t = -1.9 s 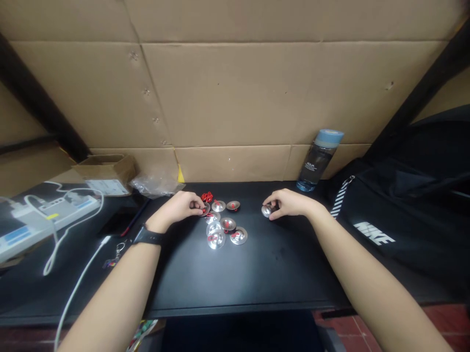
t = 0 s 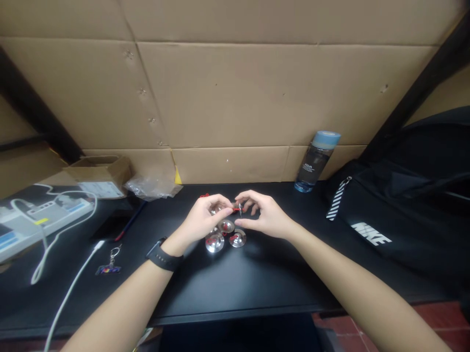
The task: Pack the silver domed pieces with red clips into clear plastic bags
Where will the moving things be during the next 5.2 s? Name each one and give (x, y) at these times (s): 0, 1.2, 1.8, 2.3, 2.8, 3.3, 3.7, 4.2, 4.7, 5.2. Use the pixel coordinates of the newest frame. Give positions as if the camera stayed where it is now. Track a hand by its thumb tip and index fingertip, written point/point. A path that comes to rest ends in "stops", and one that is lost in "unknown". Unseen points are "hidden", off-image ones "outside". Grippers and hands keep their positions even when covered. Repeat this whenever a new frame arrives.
silver domed piece: (239, 208) (267, 211) (266, 210) hidden hidden hidden hidden (267, 212) (267, 212) hidden
silver domed piece: (217, 208) (217, 208) (218, 209) (223, 204) (237, 200) (236, 205) (238, 199) (258, 184) (265, 199) (267, 212)
small red clip: (234, 209) (198, 199) hidden hidden hidden hidden hidden hidden hidden hidden
small red clip: hidden hidden hidden (220, 203) (227, 203) (235, 202) (236, 204) (210, 187) (197, 199) hidden
left hand: (234, 210)/(233, 210) (195, 198)/(196, 200) (215, 206)/(217, 206) (220, 200)/(219, 204) (227, 200)/(228, 205) (236, 206)/(237, 212) (232, 207)/(236, 212) (205, 192)/(207, 195) (191, 199)/(191, 202) (195, 202)/(193, 206)
right hand: (236, 226)/(236, 204) (271, 221)/(265, 208) (268, 222)/(261, 209) (245, 211)/(239, 202) (243, 202)/(243, 204) (240, 211)/(236, 212) (245, 202)/(244, 207) (266, 185)/(266, 190) (269, 199)/(269, 203) (273, 214)/(272, 216)

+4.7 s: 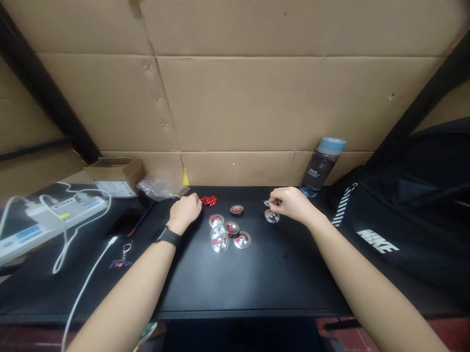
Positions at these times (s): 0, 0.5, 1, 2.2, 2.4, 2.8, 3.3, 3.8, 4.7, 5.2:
silver domed piece: (270, 202) (272, 215) stops
silver domed piece: (236, 209) (236, 209) (236, 209) (236, 209) (236, 209) (236, 209) (239, 210) (236, 211) (247, 207) (276, 203)
small red clip: (237, 211) (237, 211) (237, 211) (237, 211) (237, 211) (237, 211) (241, 214) (241, 212) (227, 200) (202, 201)
left hand: (198, 200)/(198, 204) (202, 203)/(200, 207) (202, 204)/(200, 202) (204, 203)/(203, 203) (207, 203)/(206, 202) (221, 207)/(225, 208) (222, 205)/(231, 208) (239, 213)/(241, 213) (223, 199)/(225, 202) (198, 199)/(194, 202)
right hand: (274, 203)/(274, 207) (278, 217)/(277, 219) (270, 224)/(258, 212) (275, 220)/(266, 214) (274, 221)/(267, 214) (261, 221)/(258, 212) (247, 219)/(238, 213) (242, 218)/(240, 207) (247, 218)/(243, 200) (274, 211)/(276, 205)

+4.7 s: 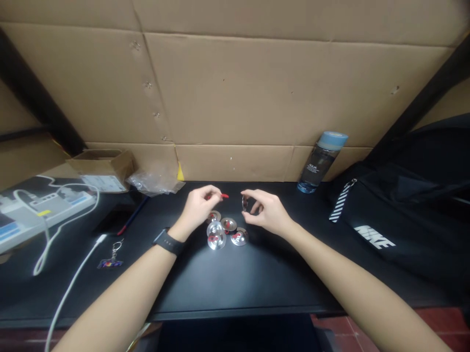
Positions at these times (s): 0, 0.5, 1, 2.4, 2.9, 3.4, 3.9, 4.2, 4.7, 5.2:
silver domed piece: (245, 203) (274, 199) (269, 210) hidden hidden (271, 212) stops
silver domed piece: (214, 217) (214, 217) (214, 217) (241, 208) (240, 205) (244, 202) (253, 191) (260, 187) (269, 184) (270, 196)
small red clip: (224, 196) (197, 196) hidden hidden hidden hidden hidden hidden hidden hidden
small red clip: (209, 215) (209, 215) (209, 215) (246, 207) (245, 201) (249, 200) (235, 205) (194, 190) (194, 197) (197, 198)
left hand: (220, 195)/(221, 198) (193, 195)/(190, 197) (198, 195)/(196, 198) (237, 204)/(238, 197) (248, 208)/(244, 209) (243, 205)/(242, 208) (229, 203)/(231, 207) (190, 190)/(192, 192) (189, 196)/(190, 198) (194, 195)/(198, 195)
right hand: (245, 214)/(241, 196) (272, 207)/(274, 201) (272, 219)/(267, 209) (243, 221)/(239, 197) (243, 219)/(242, 198) (247, 213)/(245, 191) (251, 202)/(254, 184) (260, 196)/(261, 181) (268, 192)/(267, 183) (274, 205)/(266, 195)

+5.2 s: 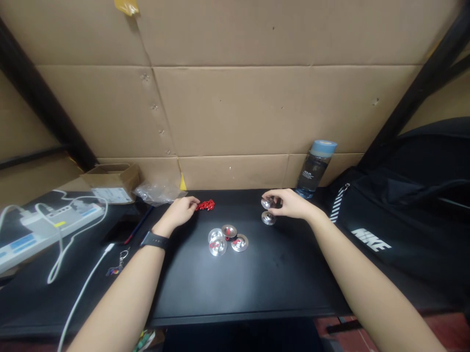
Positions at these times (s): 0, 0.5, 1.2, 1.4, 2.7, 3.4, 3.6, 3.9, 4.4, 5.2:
silver domed piece: (267, 202) (268, 217) (268, 219) (268, 219) (268, 219) (268, 219) hidden hidden hidden hidden
silver domed piece: (229, 232) (230, 231) (232, 223) (233, 217) (265, 201) (272, 206) (269, 214) (268, 215) (268, 215) hidden
silver domed piece: (217, 246) (217, 246) (217, 246) (217, 246) (217, 246) (217, 246) (217, 246) (217, 246) (217, 244) (235, 220)
small red clip: (228, 233) (232, 230) (238, 227) (238, 220) (196, 204) (196, 206) hidden hidden hidden hidden
small red clip: hidden hidden hidden hidden (216, 245) (216, 245) (216, 245) (216, 245) (226, 237) (242, 223)
left hand: (195, 204)/(200, 204) (223, 232)/(230, 227) (231, 221)/(234, 224) (232, 216)/(235, 219) (193, 199)/(191, 202) (193, 204)/(196, 203) (194, 203)/(197, 200) (219, 234)/(220, 229) (220, 243)/(219, 243) (237, 217)/(230, 215)
right hand: (272, 211)/(264, 201) (275, 224)/(263, 214) (257, 212)/(251, 205) (246, 223)/(238, 213) (262, 209)/(260, 198) (272, 217)/(267, 206) (271, 224)/(265, 212) (272, 227)/(264, 216) (266, 224)/(259, 211) (238, 233)/(232, 216)

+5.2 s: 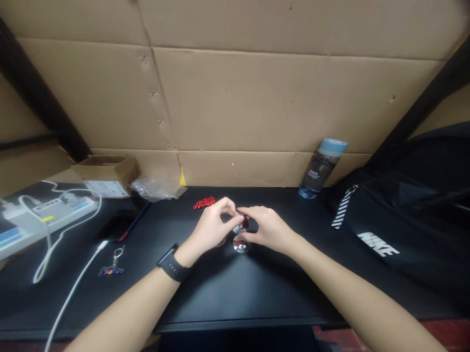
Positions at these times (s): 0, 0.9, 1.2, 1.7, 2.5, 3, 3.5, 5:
silver domed piece: (240, 221) (239, 215) (244, 218) (249, 211) (265, 198) (273, 203) (271, 216) hidden
silver domed piece: (216, 236) (216, 236) (216, 236) (216, 236) (216, 236) (216, 236) (216, 235) (247, 210)
small red clip: (245, 222) (245, 212) (245, 215) (242, 212) (203, 201) (202, 202) hidden hidden
small red clip: hidden hidden hidden hidden (218, 238) (218, 238) (217, 238) (235, 214)
left hand: (241, 216)/(233, 214) (245, 217)/(247, 218) (244, 220)/(245, 222) (242, 213)/(241, 218) (200, 201)/(198, 203) (199, 201)/(198, 202) (219, 239)/(219, 227) (234, 208)/(233, 213)
right hand: (240, 234)/(235, 216) (243, 227)/(241, 200) (248, 228)/(238, 214) (250, 221)/(244, 207) (266, 206)/(261, 193) (277, 213)/(268, 202) (278, 224)/(268, 213) (245, 222)/(243, 201)

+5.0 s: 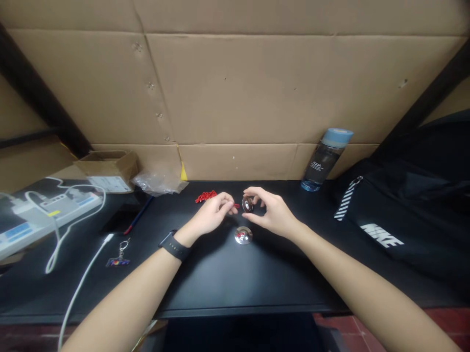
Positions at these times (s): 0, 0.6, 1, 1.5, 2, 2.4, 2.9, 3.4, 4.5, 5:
silver domed piece: (248, 203) (255, 197) (258, 196) (266, 192) (273, 208) (273, 208) (271, 212) hidden hidden hidden
silver domed piece: (243, 235) (243, 235) (243, 235) (243, 235) (243, 235) (245, 235) (247, 228) (244, 224) (242, 209) (241, 211)
small red clip: (236, 207) (205, 194) (204, 194) (202, 196) hidden hidden hidden hidden hidden hidden
small red clip: (239, 235) (239, 235) (239, 235) (239, 235) (239, 235) (241, 234) (244, 224) (245, 220) (246, 209) (245, 211)
left hand: (235, 202)/(234, 206) (206, 192)/(207, 193) (203, 193)/(205, 194) (199, 196)/(203, 196) (235, 221)/(239, 219) (245, 246)/(247, 238) (244, 224)/(248, 226) (245, 221)/(247, 221) (245, 212)/(246, 211) (243, 212)/(243, 213)
right hand: (246, 215)/(244, 194) (253, 208)/(251, 188) (255, 207)/(253, 188) (261, 201)/(261, 188) (277, 218)/(270, 203) (276, 222)/(267, 206) (259, 228)/(252, 214) (244, 237)/(247, 230) (245, 221)/(240, 202) (243, 222)/(238, 205)

